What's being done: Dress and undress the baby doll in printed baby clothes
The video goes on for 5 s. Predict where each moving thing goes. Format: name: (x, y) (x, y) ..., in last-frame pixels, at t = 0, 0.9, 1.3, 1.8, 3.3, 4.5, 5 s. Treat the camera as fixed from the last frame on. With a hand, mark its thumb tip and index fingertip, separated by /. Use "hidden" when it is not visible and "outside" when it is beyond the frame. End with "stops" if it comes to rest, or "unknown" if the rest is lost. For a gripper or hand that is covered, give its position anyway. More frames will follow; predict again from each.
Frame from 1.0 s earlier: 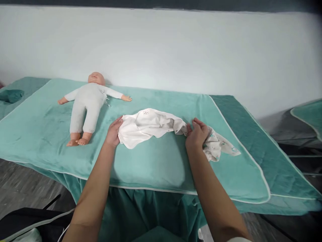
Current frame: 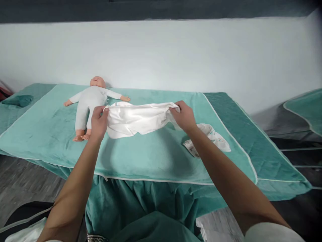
white printed baby shirt: (141, 118) (138, 133) (144, 119) (144, 127) (144, 122) stops
left hand: (107, 109)/(108, 110) (123, 121)/(132, 110) (101, 114)/(110, 109) (110, 111)/(114, 105) (134, 109)/(129, 107) (141, 113)/(139, 108) (141, 116)/(139, 111)
right hand: (172, 108)/(172, 108) (141, 112)/(131, 113) (173, 105)/(163, 103) (177, 111)/(171, 108) (149, 110)/(155, 104) (144, 113)/(146, 107) (144, 115)/(148, 109)

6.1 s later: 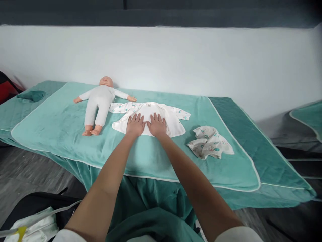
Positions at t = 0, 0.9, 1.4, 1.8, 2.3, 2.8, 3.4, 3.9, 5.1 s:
baby doll with white cloth body: (101, 99) (101, 99) (103, 101) (104, 98) (136, 96) (150, 114) (148, 117) (155, 116) (154, 119)
white printed baby shirt: (147, 119) (142, 121) (142, 121) (142, 121) (142, 121) (142, 121) (142, 121) (140, 121) (135, 123)
left hand: (145, 122)/(143, 116) (132, 126)/(133, 118) (96, 106)/(91, 102) (98, 97)/(99, 97) (130, 98)/(128, 92) (146, 117)/(140, 109) (137, 118)/(138, 115) (134, 116)/(136, 110) (122, 108)/(122, 110)
right hand: (148, 121)/(151, 115) (145, 118)/(149, 112) (111, 87)/(117, 87) (106, 83)/(108, 81) (137, 74)/(141, 70) (152, 96)/(157, 91) (129, 109)/(129, 108) (139, 102)/(137, 100) (137, 107)/(139, 106)

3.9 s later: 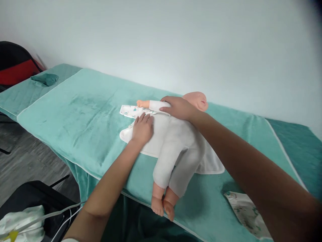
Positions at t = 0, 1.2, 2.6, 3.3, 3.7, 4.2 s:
white printed baby shirt: (156, 133) (150, 136) (151, 136) (151, 132) stops
left hand: (150, 125)/(154, 117) (136, 112)/(136, 114) (139, 114)/(141, 115) (150, 122)/(155, 122) (155, 122)/(156, 117) (152, 120)/(154, 118)
right hand: (161, 108)/(159, 104) (157, 114)/(159, 113) (154, 116)/(160, 115) (154, 113)/(159, 113) (169, 109)/(167, 106) (207, 124)/(206, 121)

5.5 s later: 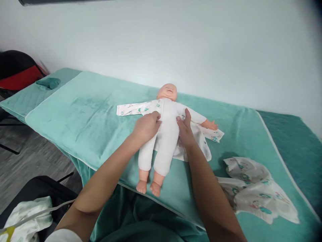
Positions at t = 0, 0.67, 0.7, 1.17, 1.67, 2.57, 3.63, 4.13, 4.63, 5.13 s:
baby doll with white cloth body: (167, 121) (166, 122) (166, 122) (166, 119) (165, 122) (163, 118) (157, 114) (159, 123) stops
white printed baby shirt: (152, 110) (154, 115) (155, 114) (157, 113) (177, 133) (184, 138) (188, 131) (173, 118) (164, 121) (165, 120)
left hand: (158, 122)/(158, 119) (156, 138)/(154, 134) (157, 138)/(155, 135) (168, 130)/(166, 133) (183, 114)/(183, 108) (188, 111)/(199, 109) (188, 115)/(191, 107) unknown
right hand: (177, 117)/(185, 108) (176, 116)/(181, 108) (176, 116)/(181, 108) (176, 117)/(180, 108) (212, 120)/(216, 119) (202, 116)/(201, 118) (210, 113)/(205, 109) (182, 135)/(177, 116) (174, 122)/(173, 119) (172, 137)/(175, 137)

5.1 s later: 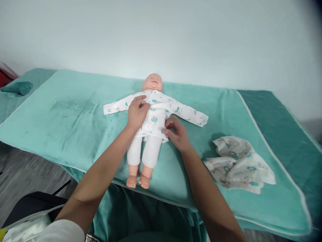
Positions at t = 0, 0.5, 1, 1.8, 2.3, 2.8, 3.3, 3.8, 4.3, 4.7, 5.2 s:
baby doll with white cloth body: (150, 116) (150, 116) (147, 118) (149, 110) (150, 110) (149, 110) (148, 110) (147, 109) (147, 111) stops
white printed baby shirt: (153, 114) (147, 117) (148, 117) (149, 108) (151, 108) (150, 107) (149, 108) (149, 107) (148, 108) (147, 107) (149, 110)
left hand: (147, 106)/(145, 110) (133, 112)/(133, 109) (130, 113)/(131, 110) (135, 106)/(132, 96) (134, 104)/(133, 99) (134, 104)/(134, 100) (134, 104)/(134, 99) (134, 103)/(134, 99) (133, 104)/(134, 100) (133, 106)/(132, 101) (133, 108)/(132, 104)
right hand: (162, 130)/(165, 130) (164, 147)/(169, 148) (174, 118)/(174, 120) (169, 103)/(165, 100) (175, 103)/(172, 99) (176, 104)/(177, 111) (155, 89)/(158, 89) (153, 88)/(153, 87) (146, 95)/(148, 91) (145, 118)/(152, 100) (160, 143)/(164, 130)

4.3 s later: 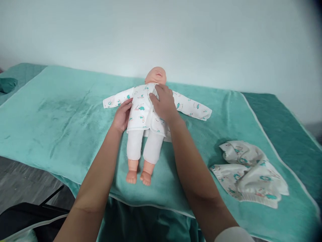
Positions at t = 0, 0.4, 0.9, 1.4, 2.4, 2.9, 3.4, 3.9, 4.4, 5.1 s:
white printed baby pants: (250, 173) (250, 173) (250, 173) (257, 177) (182, 170) (146, 168) (137, 172) (135, 208) (137, 205) (124, 198)
left hand: (133, 104)/(134, 99) (133, 106)/(132, 101) (133, 109)/(132, 104) (130, 143)/(128, 128) (153, 182)/(150, 157) (139, 209)/(135, 198) (67, 206)/(80, 171) unknown
right hand: (148, 94)/(150, 89) (147, 121)/(155, 100) (164, 151)/(169, 135) (235, 196)/(252, 187) (211, 192)/(206, 177) unknown

